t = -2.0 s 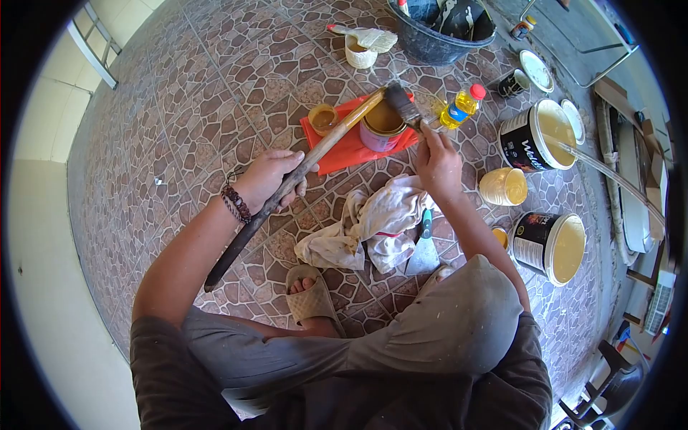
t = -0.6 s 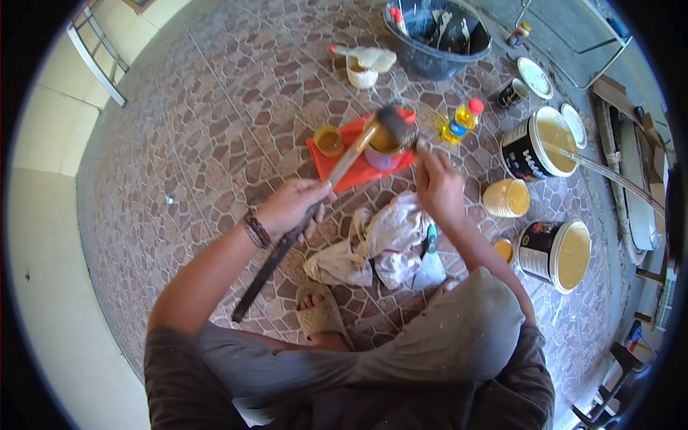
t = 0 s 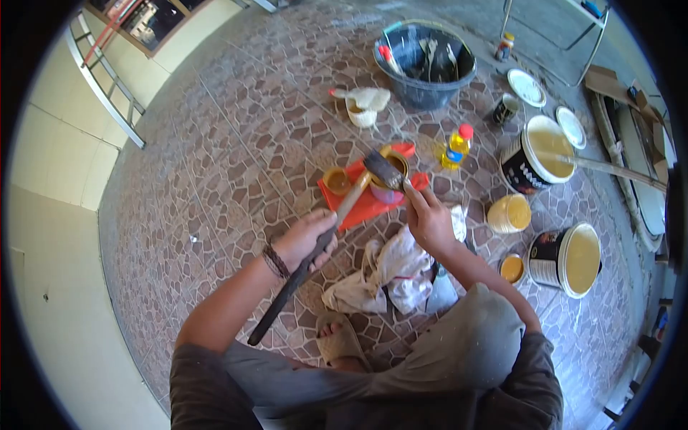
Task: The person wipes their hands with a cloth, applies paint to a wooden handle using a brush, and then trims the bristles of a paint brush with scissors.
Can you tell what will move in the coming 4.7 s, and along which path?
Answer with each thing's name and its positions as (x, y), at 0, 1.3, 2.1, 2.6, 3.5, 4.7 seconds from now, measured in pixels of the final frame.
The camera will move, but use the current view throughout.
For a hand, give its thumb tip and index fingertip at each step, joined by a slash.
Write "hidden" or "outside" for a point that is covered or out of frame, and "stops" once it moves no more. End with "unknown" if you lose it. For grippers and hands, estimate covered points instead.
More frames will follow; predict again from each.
long wooden stirring stick: (316, 247) (323, 242) (323, 246) (326, 237) (321, 233) (321, 243)
used dark-bristled paint brush: (400, 182) (395, 185) (413, 176) (408, 174) (417, 168) (420, 166)
left hand: (333, 211)/(333, 227) (339, 214)/(345, 229) (351, 229)/(343, 227) (349, 231)/(338, 221) (343, 223)/(333, 219) (329, 216)/(345, 230)
right hand: (413, 201)/(410, 185) (405, 210)/(402, 189) (420, 198)/(420, 179) (416, 197)/(414, 177) (425, 192)/(425, 173) (425, 188)/(424, 170)

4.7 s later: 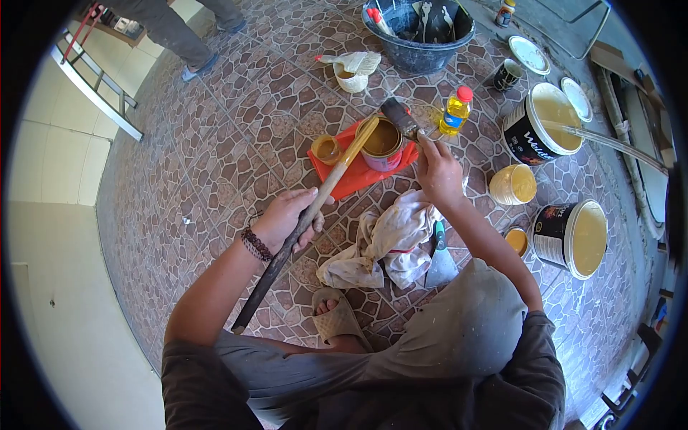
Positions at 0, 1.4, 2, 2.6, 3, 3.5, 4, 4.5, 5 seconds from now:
long wooden stirring stick: (305, 218) (278, 199) (273, 202) (284, 187) (352, 164) (389, 198) (344, 210) (343, 207) (344, 197)
used dark-bristled paint brush: (414, 131) (404, 149) (416, 156) (423, 167) (475, 229) (520, 268) (521, 266) (523, 242) (537, 249)
left hand: (313, 189)/(332, 203) (279, 174)/(298, 189) (280, 172)/(297, 184) (292, 168)/(304, 173) (348, 178)/(350, 172) (385, 219)/(383, 199) (338, 235)/(341, 214) (341, 237)/(342, 214) (344, 228)/(344, 203)
right hand: (421, 155)/(419, 135) (421, 158)/(413, 159) (426, 172)/(424, 161) (443, 172)/(433, 175) (486, 240)/(479, 243) (519, 281)/(526, 276) (512, 272)/(518, 278) (505, 261)/(528, 242) (504, 267)/(528, 241)

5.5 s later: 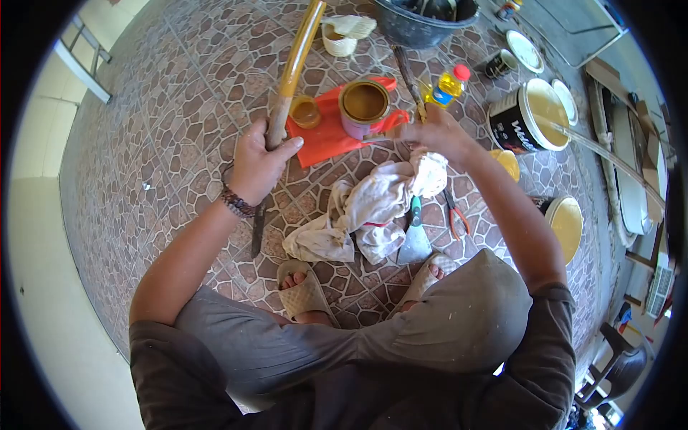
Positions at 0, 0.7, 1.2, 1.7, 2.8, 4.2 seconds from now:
long wooden stirring stick: (276, 129) (257, 135) (261, 133) (268, 131) (341, 112) (347, 113)
used dark-bristled paint brush: (415, 95) (374, 58) (352, 80) (377, 67) (461, 85) (406, 98)
round metal paint can lid: (389, 135) (360, 100) (357, 101) (361, 100) (366, 103) (366, 103)
left hand: (299, 140)/(281, 138) (275, 146)/(262, 143) (281, 140)/(267, 136) (283, 144)/(271, 140) (373, 106)/(358, 99) (298, 71)/(294, 76)
right hand: (396, 128)/(412, 118) (355, 85)/(387, 84) (358, 127)/(371, 88) (365, 112)/(397, 79) (440, 106)/(456, 117) (400, 114)/(411, 126)

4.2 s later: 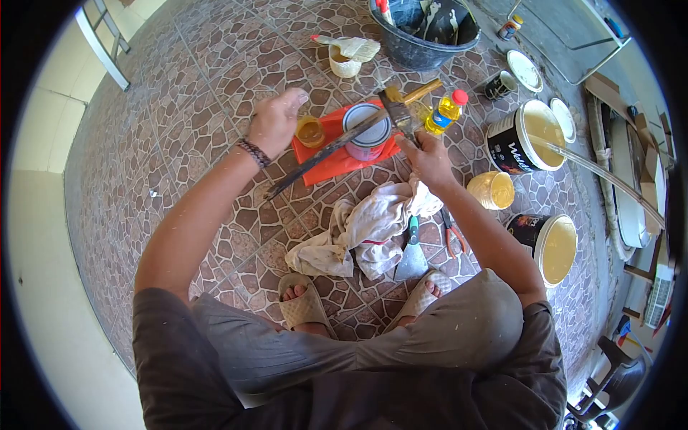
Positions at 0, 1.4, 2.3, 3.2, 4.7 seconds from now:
used dark-bristled paint brush: (405, 125) (361, 174) (353, 174) stops
left hand: (306, 98)/(301, 101) (216, 139)/(215, 133) outside (384, 9)/outside (305, 32)/outside
right hand: (399, 139)/(410, 149) (374, 180)/(376, 171) (246, 8)/outside outside outside

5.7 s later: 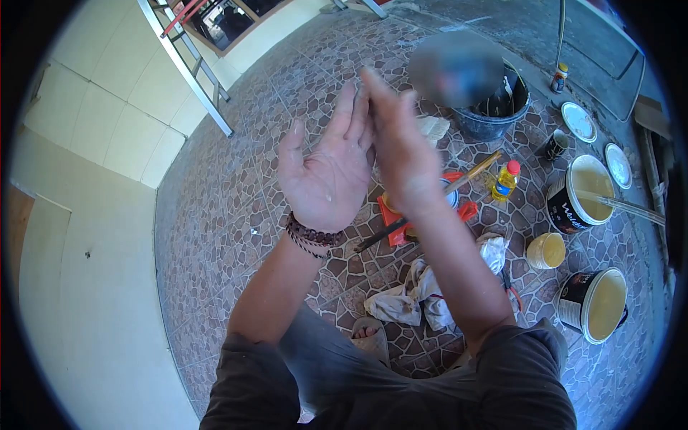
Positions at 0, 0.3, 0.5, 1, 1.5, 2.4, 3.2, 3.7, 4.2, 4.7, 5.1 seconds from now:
new paint brush with red-tipped pale handle: hidden hidden hidden hidden hidden hidden (623, 336) hidden (492, 139) (449, 174) (453, 159)
clear plastic brush sleeve: hidden hidden hidden hidden hidden hidden hidden (654, 294) (464, 162) (433, 202) (446, 189)
left hand: (300, 122)/(354, 93) (303, 143)/(348, 107) (393, 182)/(410, 169) unknown
right hand: (398, 106)/(368, 77) (328, 150)/(355, 103) (426, 98)/(425, 103) unknown

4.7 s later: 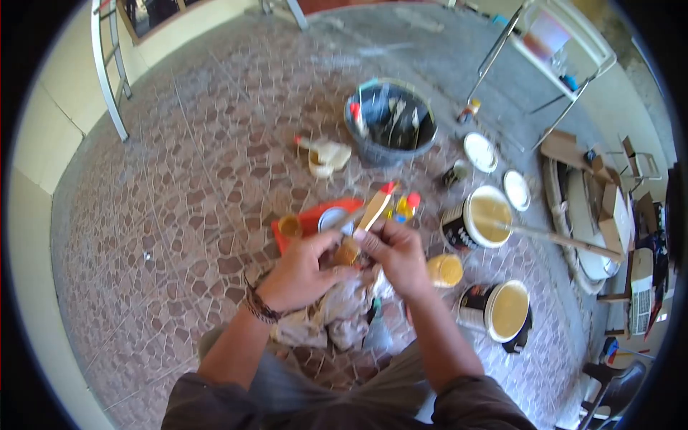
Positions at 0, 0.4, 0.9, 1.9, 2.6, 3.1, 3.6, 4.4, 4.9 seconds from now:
new paint brush with red-tipped pale handle: (363, 226) (367, 209) (347, 218) (325, 218) (331, 220) (275, 205) (364, 208) (463, 247) (466, 268)
clear plastic brush sleeve: (347, 253) (358, 239) (353, 244) (346, 243) (361, 248) (335, 299) (423, 239) (473, 308) hidden
left hand: (350, 268)/(347, 237) (355, 243)/(357, 216) (348, 231)/(366, 219) (309, 206)/(338, 200) (319, 211)/(337, 205) (260, 194)/(284, 192) (362, 235)/(370, 222) (446, 272)/(447, 271) (446, 272)/(445, 265)
right hand: (362, 228)/(357, 234) (368, 234)/(361, 226) (361, 241)/(364, 235) (368, 254)/(367, 247) (354, 256)/(352, 266) (335, 296)/(338, 289) (436, 244)/(436, 242) (479, 298)/(490, 280) (475, 256)/(464, 260)

